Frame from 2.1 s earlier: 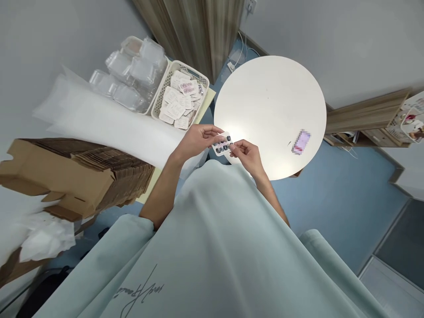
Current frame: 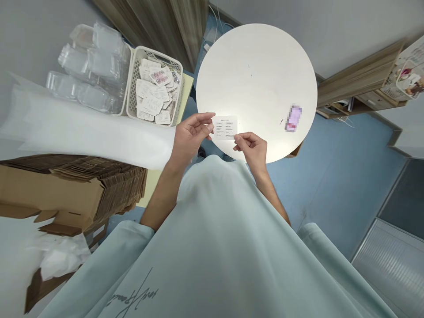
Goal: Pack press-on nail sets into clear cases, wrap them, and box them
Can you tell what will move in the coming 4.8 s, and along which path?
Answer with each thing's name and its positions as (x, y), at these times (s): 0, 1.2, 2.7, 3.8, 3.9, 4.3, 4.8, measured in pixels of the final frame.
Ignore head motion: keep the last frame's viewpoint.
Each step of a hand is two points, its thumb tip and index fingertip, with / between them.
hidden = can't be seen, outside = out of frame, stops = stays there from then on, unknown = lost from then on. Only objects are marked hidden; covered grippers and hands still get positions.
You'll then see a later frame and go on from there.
white card of dark press-on nails: (225, 127) (231, 126) (225, 130) (228, 124) (227, 124) (231, 129) (239, 127)
left hand: (215, 126)/(214, 116) (230, 130)/(226, 112) (222, 134)/(227, 117) (219, 127)/(215, 116) (219, 127)/(215, 116) (224, 128)/(221, 126) (235, 129)/(224, 122)
right hand: (232, 132)/(235, 140) (225, 136)/(228, 138) (233, 130)/(230, 140) (235, 129)/(236, 133) (236, 129)/(236, 131) (238, 130)/(239, 132) (247, 129)/(248, 129)

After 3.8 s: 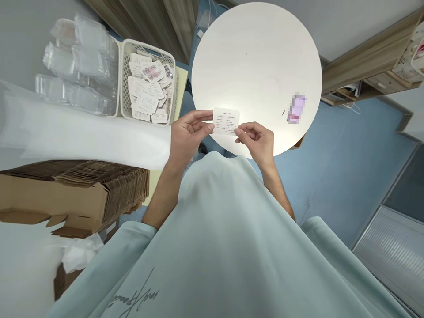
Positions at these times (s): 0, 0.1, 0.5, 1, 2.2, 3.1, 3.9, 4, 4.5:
white card of dark press-on nails: (226, 122) (225, 121) (229, 127) (236, 124) (247, 136) (216, 122) hidden hidden hidden
clear hinged plastic case: hidden hidden hidden hidden hidden hidden (87, 95) (78, 95) (108, 93)
left hand: (217, 126)/(212, 113) (217, 126)/(212, 114) (222, 126)/(219, 125) (233, 127)/(222, 120) (247, 132)/(241, 128) (177, 117)/(178, 110) (100, 89)/(87, 85) (85, 85)/(91, 83) (124, 107)/(92, 69)
right hand: (234, 127)/(236, 130) (235, 127)/(236, 128) (238, 128)/(239, 129) (246, 126)/(248, 125) (262, 129)/(257, 136) (215, 115)/(217, 116) (117, 92)/(136, 97) (117, 94)/(136, 98) (112, 108)/(131, 97)

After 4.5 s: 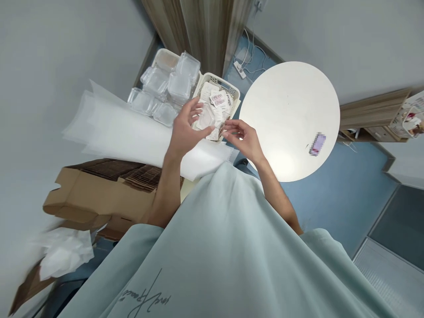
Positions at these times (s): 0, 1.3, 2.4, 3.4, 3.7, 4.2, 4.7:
clear hinged plastic case: (204, 117) (304, 167) (297, 169) (251, 151) (246, 155) (247, 155) (257, 155)
left hand: (213, 129)/(199, 98) (300, 182)/(310, 148) (294, 162)/(285, 160) (249, 143)/(246, 139) (243, 147)/(239, 143) (245, 150)/(240, 144) (260, 155)/(251, 142)
right hand: (221, 134)/(222, 123) (302, 176)/(302, 153) (318, 176)/(299, 158) (260, 146)/(263, 144) (253, 149)/(256, 143) (253, 150)/(256, 143) (263, 147)/(264, 146)

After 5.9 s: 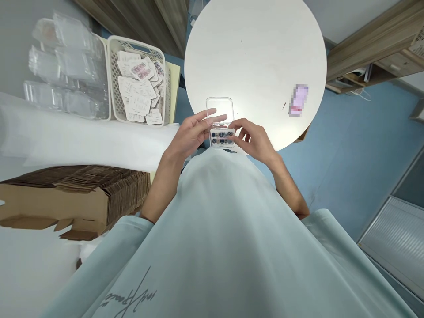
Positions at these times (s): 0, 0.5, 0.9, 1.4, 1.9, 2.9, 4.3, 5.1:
white card of dark press-on nails: (222, 137) (220, 137) (220, 138) (222, 148) (219, 144) (217, 139) (218, 127) (214, 129)
clear hinged plastic case: (221, 125) (220, 125) (219, 126) (223, 133) (221, 133) (218, 137) (218, 127) (215, 129)
left hand: (216, 119)/(218, 109) (215, 119)/(218, 110) (214, 120)/(218, 112) (217, 129)/(221, 119) (215, 129)/(219, 123) (214, 128)/(216, 119) (216, 133)/(210, 128) (208, 133)/(209, 131)
right hand: (227, 137)/(226, 130) (226, 139)/(223, 128) (227, 135)/(226, 126) (234, 106)/(230, 111) (236, 119)/(231, 113) (224, 147)/(229, 148) (217, 133)/(223, 139) (219, 136)/(219, 137)

